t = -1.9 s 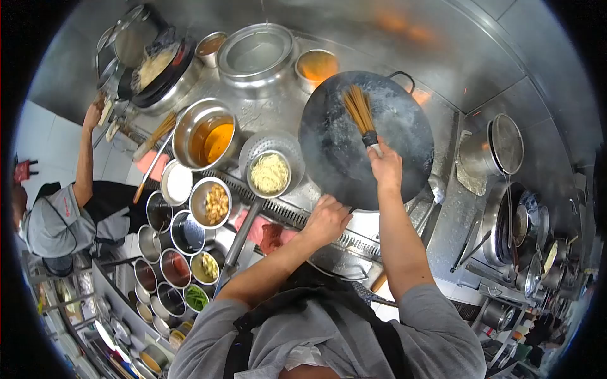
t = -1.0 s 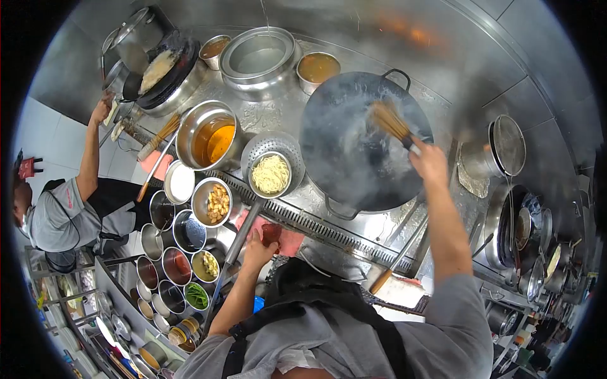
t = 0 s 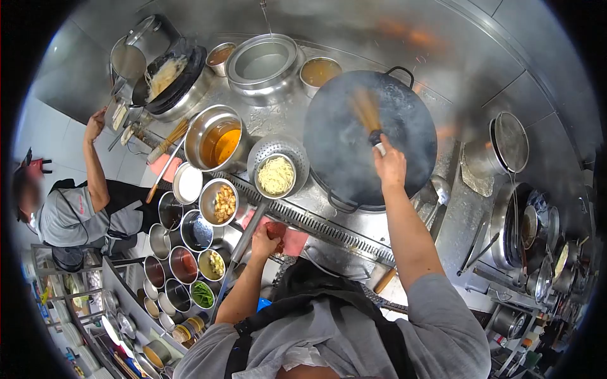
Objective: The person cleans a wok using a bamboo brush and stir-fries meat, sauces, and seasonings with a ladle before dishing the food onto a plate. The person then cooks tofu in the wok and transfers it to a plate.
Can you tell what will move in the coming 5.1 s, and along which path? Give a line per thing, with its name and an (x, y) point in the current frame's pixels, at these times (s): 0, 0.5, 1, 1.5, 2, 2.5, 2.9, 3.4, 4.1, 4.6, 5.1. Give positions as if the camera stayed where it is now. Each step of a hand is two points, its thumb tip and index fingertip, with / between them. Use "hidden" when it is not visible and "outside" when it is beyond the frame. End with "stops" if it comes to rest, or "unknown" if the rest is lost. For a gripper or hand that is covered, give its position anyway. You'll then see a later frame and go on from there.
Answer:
black wok: (371, 138) (371, 138) (369, 157) (356, 153) (384, 166) (370, 150) (373, 140) stops
bamboo wok brush: (371, 121) (463, 169) (438, 219) (384, 255) (371, 236) (511, 163) (373, 130) (371, 139) (394, 191) (488, 218) (434, 288)
dark red cloth: (275, 232) (299, 217) (335, 221) (294, 197) (309, 246) (326, 205) (339, 201) (283, 236) stops
long steel ladle with wooden handle: (427, 223) (427, 223) (427, 223) (427, 223) (427, 223) (427, 223) (427, 223) (427, 223) (427, 223) (420, 245) (430, 276)
left hand: (277, 241)/(269, 229) (305, 207)/(308, 205) (341, 216)/(343, 210) (296, 203)/(299, 198) (311, 250)/(306, 235) (334, 206)/(329, 199) (339, 196)/(337, 195) (288, 237)/(274, 229) (378, 266)/(376, 259) (378, 281)/(374, 272) (383, 317)/(379, 316)
right hand: (379, 150)/(388, 137) (478, 197)/(484, 178) (452, 254)/(458, 240) (400, 288)/(405, 268) (395, 269)/(396, 248) (501, 195)/(514, 183) (382, 162)/(392, 148) (384, 159)/(390, 149) (422, 215)/(419, 191) (486, 248)/(496, 232) (436, 314)/(442, 301)

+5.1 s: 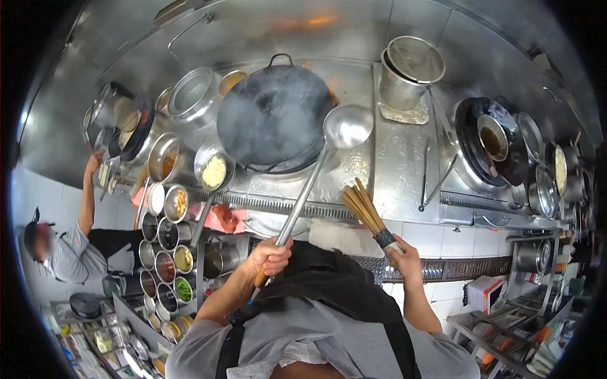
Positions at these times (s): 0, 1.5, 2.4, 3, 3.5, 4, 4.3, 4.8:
bamboo wok brush: (372, 222) (341, 200) stops
long steel ladle with wooden handle: (308, 188) (186, 148) (249, 257) (227, 269) (223, 271) (232, 279) (255, 286) (305, 195)
small steel meat bowl: hidden hidden outside outside (306, 358) (281, 363) (235, 338) (206, 172)
portion of sliced meat: hidden hidden outside outside (319, 355) (287, 362) (235, 339) (203, 175)
left hand: (283, 245)/(284, 247) (267, 325)/(264, 324) outside outside (310, 368)/(307, 372) (287, 374)/(284, 377) (242, 352)/(242, 356) (201, 190)/(199, 193)
right hand: (389, 250)/(394, 236) (206, 168)/(205, 161) (288, 289)/(277, 282) (239, 277)/(237, 271) (229, 275)/(228, 270) (241, 285)/(240, 279) (276, 296)/(273, 287) (358, 252)/(344, 221)

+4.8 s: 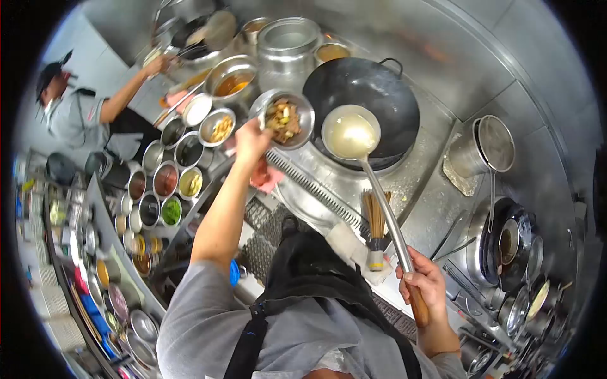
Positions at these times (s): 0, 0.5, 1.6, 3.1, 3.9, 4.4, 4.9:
long steel ladle with wooden handle: (383, 204) (395, 166) (363, 154) (353, 161) (174, 193) (171, 192) (168, 188)
small steel meat bowl: (284, 119) (339, 79) (346, 108) (221, 199) (187, 352) (138, 324) (138, 324)
portion of sliced meat: (283, 120) (360, 112) (371, 119) (361, 121) stops
left hand: (268, 132)/(262, 133) (331, 87)/(329, 84) (329, 108)/(330, 111) (213, 224)/(207, 226) (198, 357)/(202, 356) (158, 339)/(162, 340) (146, 238)/(133, 244)
right hand: (407, 278)/(404, 246) (401, 218)/(401, 202) (365, 207)/(374, 181) (373, 220)/(375, 194) (196, 212)/(191, 197) (191, 209)/(187, 195) (183, 207)/(184, 191)

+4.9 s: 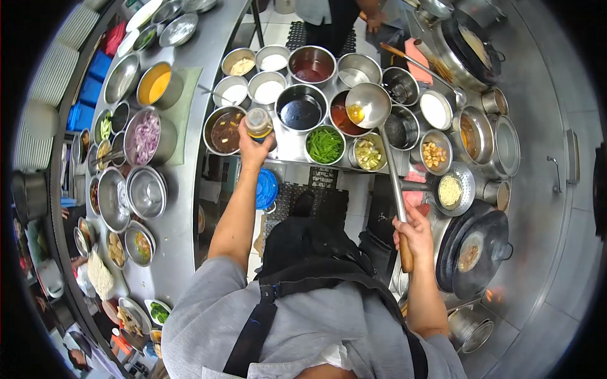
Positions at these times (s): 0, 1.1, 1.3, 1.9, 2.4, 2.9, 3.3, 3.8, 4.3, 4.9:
long steel ladle with wooden handle: (392, 171) (466, 311) (463, 303) (470, 259) (414, 189) (424, 192) (438, 205) (470, 286) (461, 253) (338, 164)
sauce squeeze bottle with yellow bands: (259, 128) (478, 246) (461, 254) (311, 191) (267, 134) (270, 142) stops
left hand: (272, 134)/(246, 117) (481, 263)/(489, 255) (467, 266)/(477, 251) (328, 204)/(310, 177) (282, 140)/(258, 123) (263, 197)/(248, 177) (256, 210)/(244, 191) (259, 198)/(259, 184) (255, 204)/(249, 193) (251, 229)/(244, 223)
right hand: (397, 223)/(402, 199) (441, 330)/(450, 320) (434, 325)/(448, 321) (438, 297)/(444, 287) (403, 237)/(413, 214) (408, 244)/(419, 221) (423, 255)/(428, 233) (440, 311)/(456, 303) (429, 289)/(442, 277) (354, 213)/(356, 184)

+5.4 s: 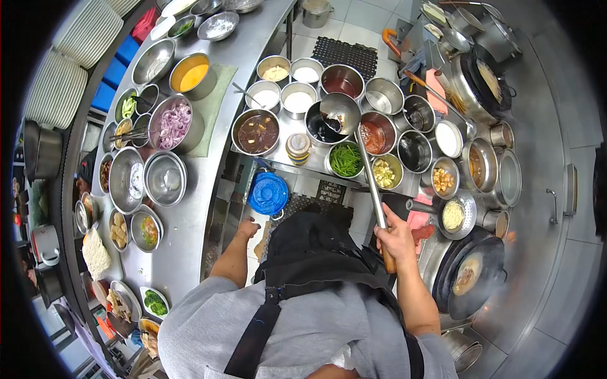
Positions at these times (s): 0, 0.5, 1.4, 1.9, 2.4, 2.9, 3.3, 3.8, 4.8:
long steel ladle with wooden handle: (368, 175) (374, 180) (463, 307) (455, 317) (455, 315) (455, 320) (456, 318) (465, 327) (521, 212)
left hand: (259, 228)/(253, 222) (259, 228)/(253, 221) (315, 230)/(316, 224) (455, 304)/(461, 299) (450, 297)/(447, 291) (455, 294)/(453, 288) (453, 292)/(452, 287) (432, 324)/(437, 322) (515, 212)/(515, 212)
right hand: (376, 230)/(382, 205) (378, 235)/(383, 209) (431, 332)/(445, 325) (433, 334)/(443, 329) (432, 337)/(445, 330) (431, 343)/(445, 335) (428, 342)/(442, 334) (437, 338)/(445, 336) (358, 359)/(353, 360)

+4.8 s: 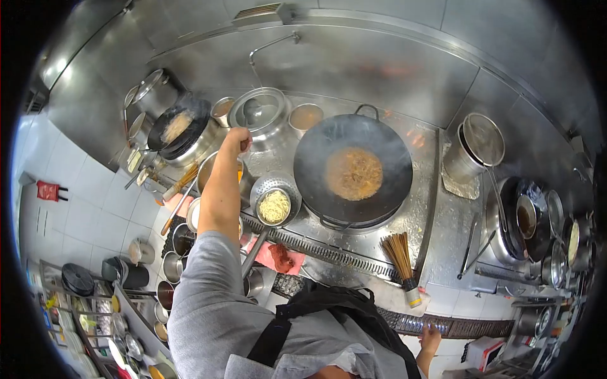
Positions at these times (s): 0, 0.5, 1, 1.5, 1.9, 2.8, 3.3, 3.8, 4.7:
long steel ladle with wooden handle: (249, 128) (291, 82) (402, 185) (425, 240) (260, 118) (245, 160) (236, 112) (190, 205) (212, 226)
left hand: (250, 138)/(249, 140) (286, 85)/(283, 86) (390, 229)/(391, 222) (278, 268)/(283, 258) (196, 278)/(197, 274) (190, 283)/(190, 278) (195, 292)/(194, 287) (183, 274)/(181, 268) (198, 232)/(199, 231)
right hand: (424, 325)/(428, 326) (424, 329)/(429, 327) (414, 242)/(407, 235) (408, 282)/(417, 269) (266, 129)/(267, 131) (246, 181)/(250, 174) (238, 119)/(238, 123) (203, 219)/(204, 216) (241, 249)/(228, 232)

